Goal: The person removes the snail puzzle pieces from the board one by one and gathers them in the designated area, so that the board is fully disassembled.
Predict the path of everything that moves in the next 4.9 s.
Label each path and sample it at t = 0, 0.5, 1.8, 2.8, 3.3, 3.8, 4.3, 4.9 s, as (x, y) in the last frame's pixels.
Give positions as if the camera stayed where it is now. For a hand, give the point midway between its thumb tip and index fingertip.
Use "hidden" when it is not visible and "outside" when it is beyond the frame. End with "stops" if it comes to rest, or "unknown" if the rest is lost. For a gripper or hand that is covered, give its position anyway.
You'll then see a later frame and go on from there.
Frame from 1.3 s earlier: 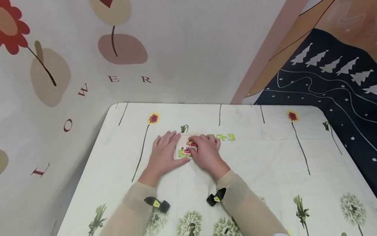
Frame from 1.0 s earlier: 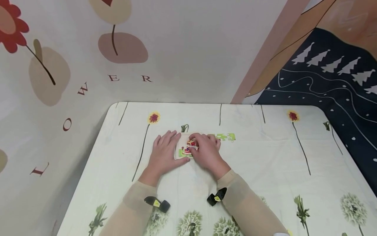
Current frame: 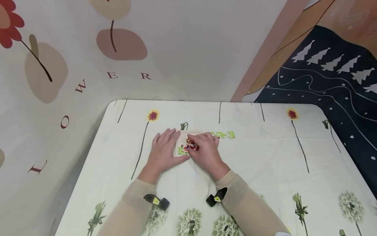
red and yellow snail shell center puzzle piece: (190, 142) (196, 141) (222, 143) stops
right hand: (182, 143) (189, 141) (218, 143) (216, 145) (198, 144) (188, 142) stops

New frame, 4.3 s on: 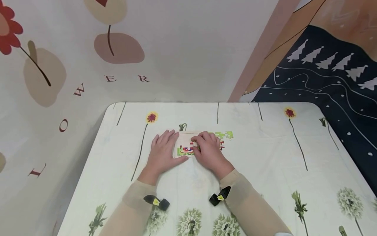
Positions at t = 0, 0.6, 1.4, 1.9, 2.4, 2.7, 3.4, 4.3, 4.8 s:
green and red side-edge puzzle piece: (195, 143) (195, 143) (196, 143) (203, 144) (223, 144) (229, 143) stops
right hand: (187, 144) (187, 144) (188, 142) (196, 145) (216, 146) (224, 144) (225, 147) (208, 146) (177, 153)

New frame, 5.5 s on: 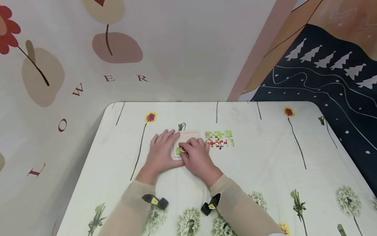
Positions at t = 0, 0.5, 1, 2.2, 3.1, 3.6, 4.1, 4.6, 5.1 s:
green corner puzzle piece: (180, 151) (180, 150) (179, 150) (197, 150) (210, 153) stops
right hand: (174, 149) (174, 149) (173, 149) (191, 151) (204, 154) (204, 153) (195, 150) (183, 149) (183, 150)

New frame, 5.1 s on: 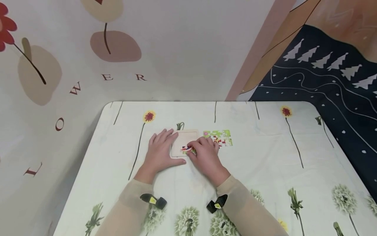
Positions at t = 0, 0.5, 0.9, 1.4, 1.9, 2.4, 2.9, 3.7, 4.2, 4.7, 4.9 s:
red and purple striped edge puzzle piece: (186, 149) (186, 149) (184, 150) (182, 152) (181, 152) (187, 151) (204, 151) (218, 152) stops
right hand: (182, 150) (182, 150) (181, 151) (178, 153) (175, 152) (181, 151) (200, 154) (214, 152) (216, 150) (204, 149) (195, 148)

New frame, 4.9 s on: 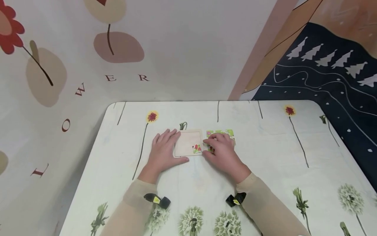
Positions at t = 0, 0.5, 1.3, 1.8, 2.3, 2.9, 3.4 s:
green corner puzzle piece with red-orange patch: (197, 149) (198, 148) (198, 149) (216, 146) (234, 150) stops
right hand: (198, 148) (189, 149) (190, 150) (206, 147) (227, 150) stops

